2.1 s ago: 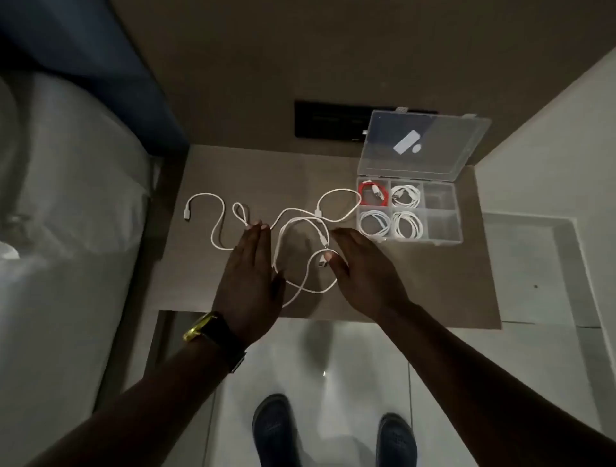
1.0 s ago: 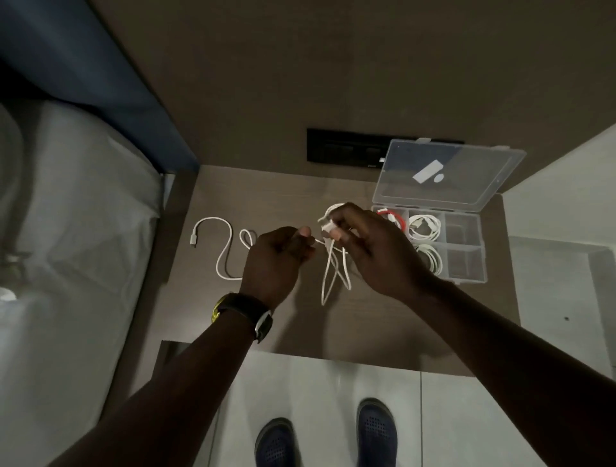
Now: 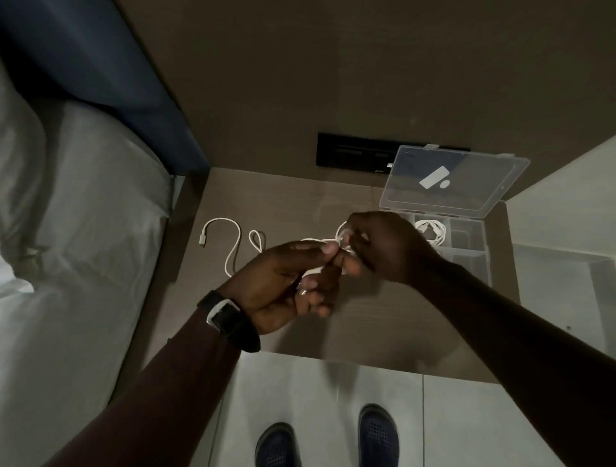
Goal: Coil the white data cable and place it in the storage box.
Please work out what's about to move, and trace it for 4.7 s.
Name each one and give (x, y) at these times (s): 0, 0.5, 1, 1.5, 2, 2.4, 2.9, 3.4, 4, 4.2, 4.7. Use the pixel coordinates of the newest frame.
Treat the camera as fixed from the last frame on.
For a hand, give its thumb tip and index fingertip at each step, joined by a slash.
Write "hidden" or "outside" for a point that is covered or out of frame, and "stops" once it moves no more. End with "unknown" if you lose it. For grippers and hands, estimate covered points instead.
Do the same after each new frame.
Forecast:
white data cable: (314, 271) (342, 224) (347, 234) (371, 317) (340, 286) (358, 280) (322, 300) (361, 292) (397, 300) (404, 264) (363, 331)
left hand: (337, 245)/(360, 268) (227, 180)/(245, 157) (312, 198)/(337, 202) (284, 158)/(312, 139) (317, 233)/(331, 224) (339, 249)/(358, 276) (297, 230)/(322, 230) (332, 245)/(346, 262) (333, 272)/(331, 284) (348, 285)/(338, 324) (368, 280)/(359, 310)
right hand: (349, 238)/(351, 242) (390, 218)/(385, 228) (381, 230)/(379, 167) (343, 249)/(340, 269) (350, 300)/(369, 311) (347, 249)/(345, 250) (327, 322)/(337, 335) (349, 249)/(346, 260) (414, 269)/(400, 279) (501, 205)/(482, 212) (365, 302)/(340, 283)

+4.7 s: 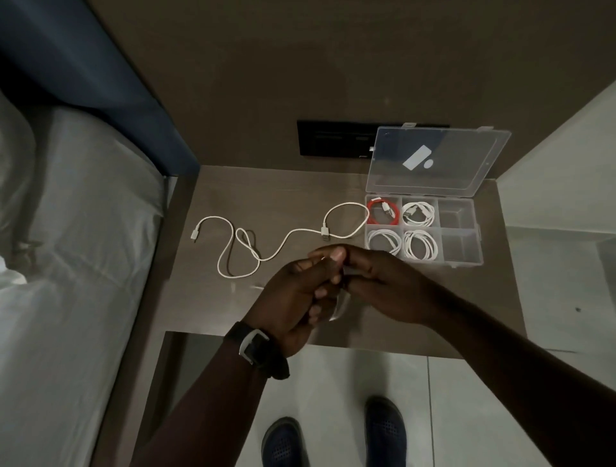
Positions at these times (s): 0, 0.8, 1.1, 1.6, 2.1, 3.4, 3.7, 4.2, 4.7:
white data cable: (341, 304) (297, 250) (331, 252) (301, 247) (350, 264) (421, 288) (458, 255) (464, 245) (459, 242)
left hand: (341, 251)/(333, 282) (283, 217)/(307, 220) (325, 236)/(346, 264) (282, 209)/(304, 218) (349, 240)/(365, 274) (410, 267)/(408, 285) (446, 243)/(448, 252) (455, 238)/(451, 237) (445, 236)/(446, 230)
right hand: (345, 278)/(319, 261) (313, 300)/(328, 311) (343, 230)/(344, 232) (323, 294)/(313, 306) (359, 235)/(359, 233) (432, 264)/(423, 254) (470, 246)/(455, 236) (480, 233)/(468, 230) (472, 233)/(465, 226)

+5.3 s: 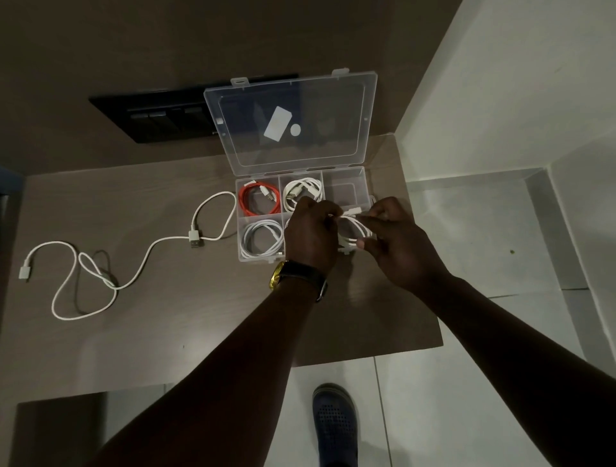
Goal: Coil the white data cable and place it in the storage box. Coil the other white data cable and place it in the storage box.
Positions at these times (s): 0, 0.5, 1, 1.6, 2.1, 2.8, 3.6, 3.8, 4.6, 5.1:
white data cable: (352, 229) (350, 228) (352, 229) (314, 233) (331, 238) (358, 244) (354, 242) (349, 242) (334, 247) (324, 251)
white data cable: (132, 280) (132, 280) (132, 280) (132, 280) (132, 280) (132, 280) (132, 280) (132, 280) (151, 248) (138, 268)
left hand: (329, 218)/(338, 211) (353, 244)/(344, 221) (344, 234)/(340, 221) (295, 260)/(294, 233) (334, 239)/(329, 218) (362, 265)/(350, 249) (354, 258)/(352, 236) (339, 261)/(338, 240) (102, 274)/(121, 268) outside
right hand: (360, 243)/(355, 221) (367, 229)/(357, 215) (357, 234)/(354, 218) (309, 226)/(310, 218) (340, 212)/(338, 219) (376, 261)/(375, 243) (373, 252)/(374, 235) (368, 245)/(367, 230) (164, 228)/(167, 224) (126, 256)/(103, 259)

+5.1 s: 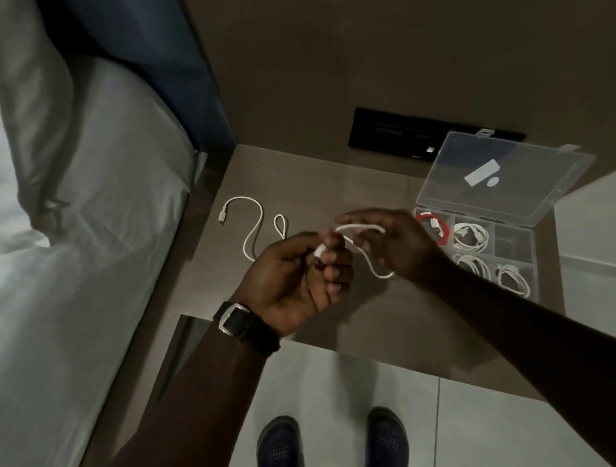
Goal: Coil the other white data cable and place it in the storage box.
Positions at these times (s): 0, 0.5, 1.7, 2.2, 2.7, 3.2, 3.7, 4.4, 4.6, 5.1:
white data cable: (354, 245) (319, 275) (323, 217) (333, 273) (367, 258) (325, 244) (394, 269) (406, 287) (411, 269) (414, 282)
left hand: (333, 232)/(332, 244) (291, 217)/(307, 204) (321, 220)/(342, 217) (284, 202)/(307, 204) (357, 240)/(387, 279) (313, 214)/(338, 221) (379, 224)/(404, 277) (403, 251)/(410, 290) (400, 237)/(428, 264) (401, 245)/(411, 281)
right hand: (362, 233)/(344, 229) (339, 281)/(341, 283) (354, 233)/(337, 235) (350, 301)/(348, 289) (382, 201)/(395, 225) (376, 307)/(382, 312) (400, 227)/(395, 231) (420, 285)/(413, 287) (431, 264)/(432, 258) (422, 281)/(406, 258)

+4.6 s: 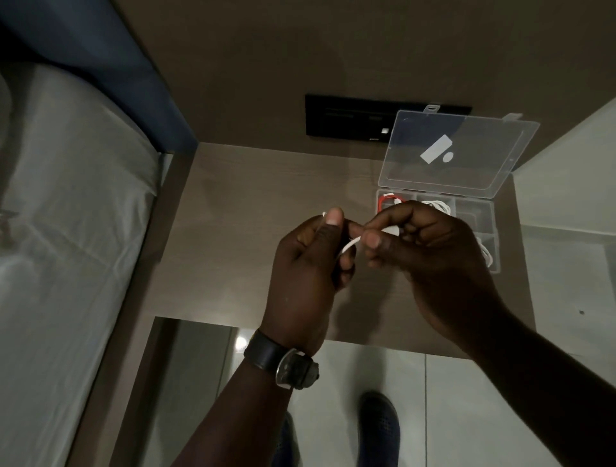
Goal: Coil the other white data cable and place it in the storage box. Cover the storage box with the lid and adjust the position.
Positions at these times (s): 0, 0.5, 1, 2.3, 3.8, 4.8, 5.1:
white data cable: (349, 245) (356, 258) (397, 255) (491, 204) (509, 211) stops
left hand: (334, 214)/(365, 238) (336, 221)/(344, 255) (365, 231)/(374, 224) (460, 203)/(457, 200) (424, 182)/(438, 177) (402, 251)/(384, 222) (400, 255)/(387, 228)
right hand: (365, 237)/(368, 232) (359, 255)/(349, 235) (380, 241)/(388, 230) (480, 224)/(486, 199) (528, 181)/(523, 178) (496, 268)/(507, 257) (484, 272)/(496, 259)

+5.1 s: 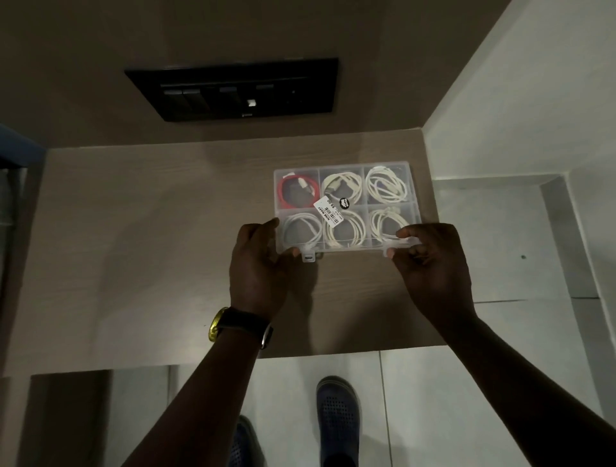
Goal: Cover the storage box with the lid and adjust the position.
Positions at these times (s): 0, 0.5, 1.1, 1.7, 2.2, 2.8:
clear plastic storage box with hinged lid: (346, 207) (346, 207) (344, 205) (343, 196) (332, 163) (332, 163)
left hand: (296, 250)/(277, 220) (309, 256)/(288, 219) (306, 249)/(288, 222) (274, 232)/(271, 214) (274, 201)/(273, 188) (265, 199)/(269, 187)
right hand: (388, 253)/(399, 236) (390, 250)/(401, 236) (391, 244)/(397, 231) (391, 236)/(406, 199) (396, 200)/(385, 181) (402, 188)/(391, 180)

